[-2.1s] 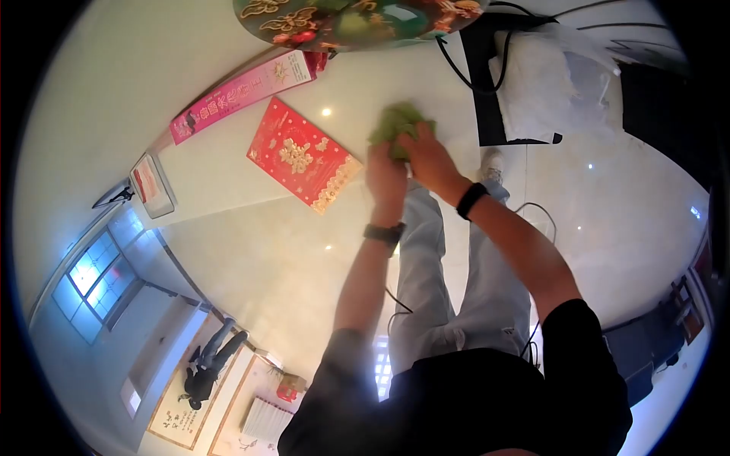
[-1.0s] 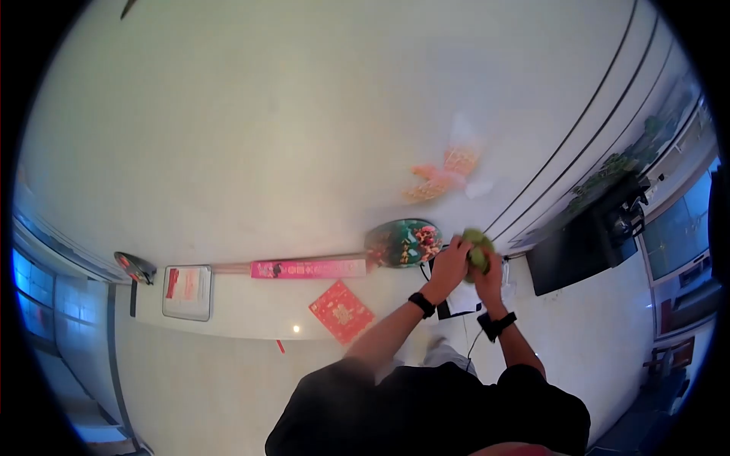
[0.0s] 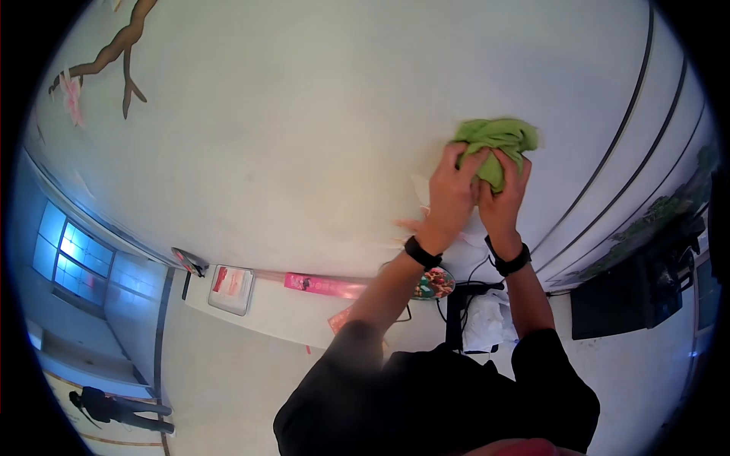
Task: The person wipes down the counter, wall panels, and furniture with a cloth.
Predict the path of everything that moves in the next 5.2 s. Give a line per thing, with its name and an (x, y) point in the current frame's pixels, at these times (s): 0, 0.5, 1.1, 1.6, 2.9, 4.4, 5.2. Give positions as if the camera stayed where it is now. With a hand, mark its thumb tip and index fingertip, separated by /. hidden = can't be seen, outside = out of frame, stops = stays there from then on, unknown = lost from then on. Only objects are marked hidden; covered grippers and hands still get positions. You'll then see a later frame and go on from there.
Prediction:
green cloth: (495, 146) (462, 184) (295, 179) (244, 208) (238, 181) (312, 323) (289, 302)
left hand: (472, 175)/(481, 149) (444, 204)/(451, 187) (292, 203)/(283, 187) (246, 225)/(239, 211) (240, 201)/(229, 189) (305, 331)/(307, 323) (283, 310)/(283, 305)
right hand: (485, 178)/(492, 150) (457, 207)/(462, 184) (300, 204)/(294, 184) (248, 226)/(239, 210) (248, 199)/(237, 184) (308, 335)/(312, 324) (286, 313)/(286, 304)

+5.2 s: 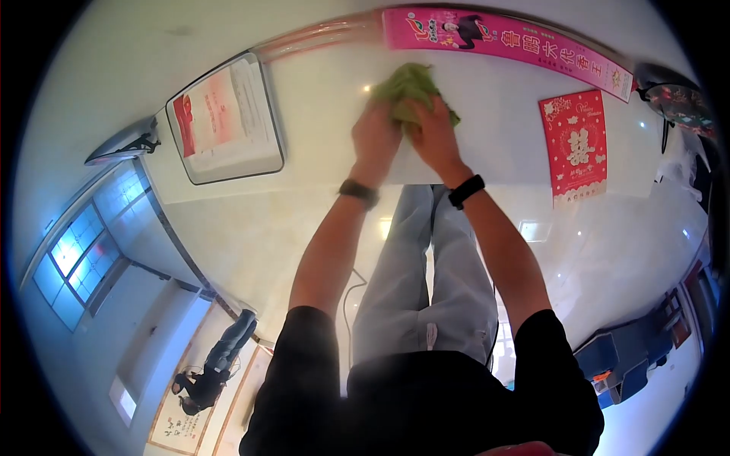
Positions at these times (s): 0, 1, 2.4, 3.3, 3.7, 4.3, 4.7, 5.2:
green cloth: (411, 91) (335, 120) (455, 159) (387, 97) (442, 148) (460, 74) (468, 226) hidden
left hand: (398, 119)/(395, 105) (325, 144)/(323, 134) (439, 179)/(439, 169) (377, 123)/(371, 114) (430, 172)/(428, 159) (450, 96)/(443, 84) (459, 231)/(452, 224) unknown
right hand: (414, 126)/(407, 100) (346, 144)/(336, 125) (458, 184)/(454, 165) (392, 123)/(386, 101) (448, 175)/(442, 155) (465, 101)/(465, 73) (463, 238)/(466, 228) unknown

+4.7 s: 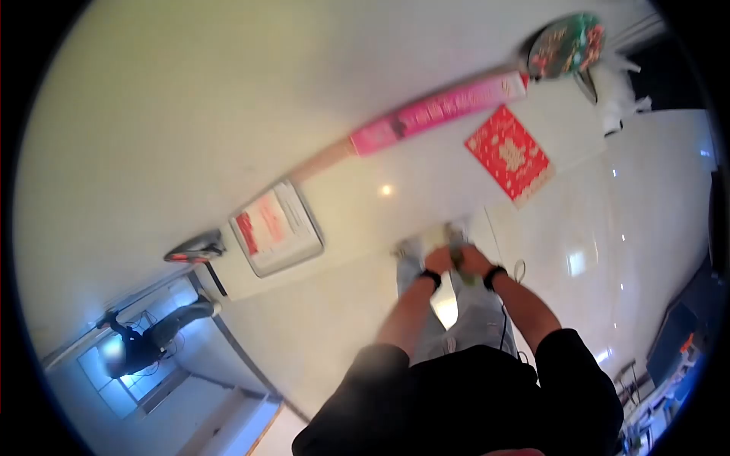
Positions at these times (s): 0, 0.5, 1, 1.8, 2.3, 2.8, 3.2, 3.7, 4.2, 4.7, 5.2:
green cloth: (457, 251) (483, 165) hidden hidden (47, 164) (30, 231) (80, 164) hidden (58, 118) (36, 227) (166, 165)
left hand: (452, 257)/(447, 255) (450, 179)/(455, 158) unknown
right hand: (456, 259)/(456, 253) (489, 193)/(486, 149) unknown

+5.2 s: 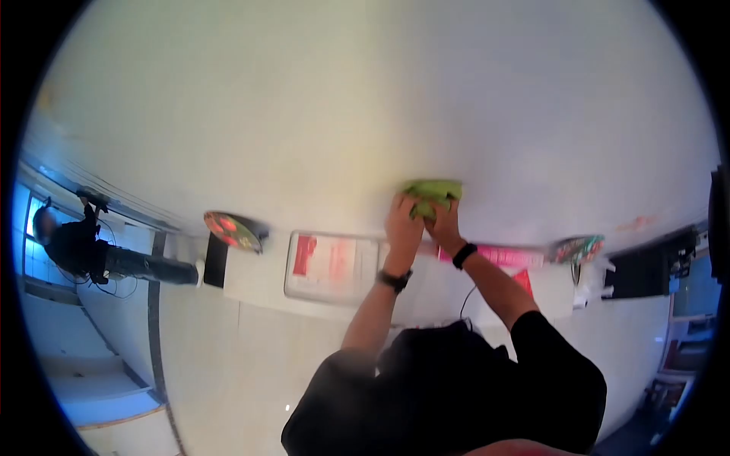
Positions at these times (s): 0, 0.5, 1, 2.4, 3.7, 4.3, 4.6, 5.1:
green cloth: (431, 196) (446, 283) (426, 297) (427, 319) (534, 310) (495, 315) (504, 314) (465, 319)
left hand: (414, 213)/(417, 201) (439, 289)/(441, 280) (420, 310)/(421, 302) (421, 329)/(423, 324) (528, 321)/(532, 312) (492, 328)/(493, 321) (501, 327)/(501, 321) (462, 330)/(462, 325)
right hand: (421, 218)/(426, 200) (444, 293)/(447, 281) (425, 312)/(425, 300) (430, 333)/(428, 327) (532, 322)/(536, 312) (499, 329)/(497, 322) (505, 326)/(505, 318) (470, 329)/(468, 321)

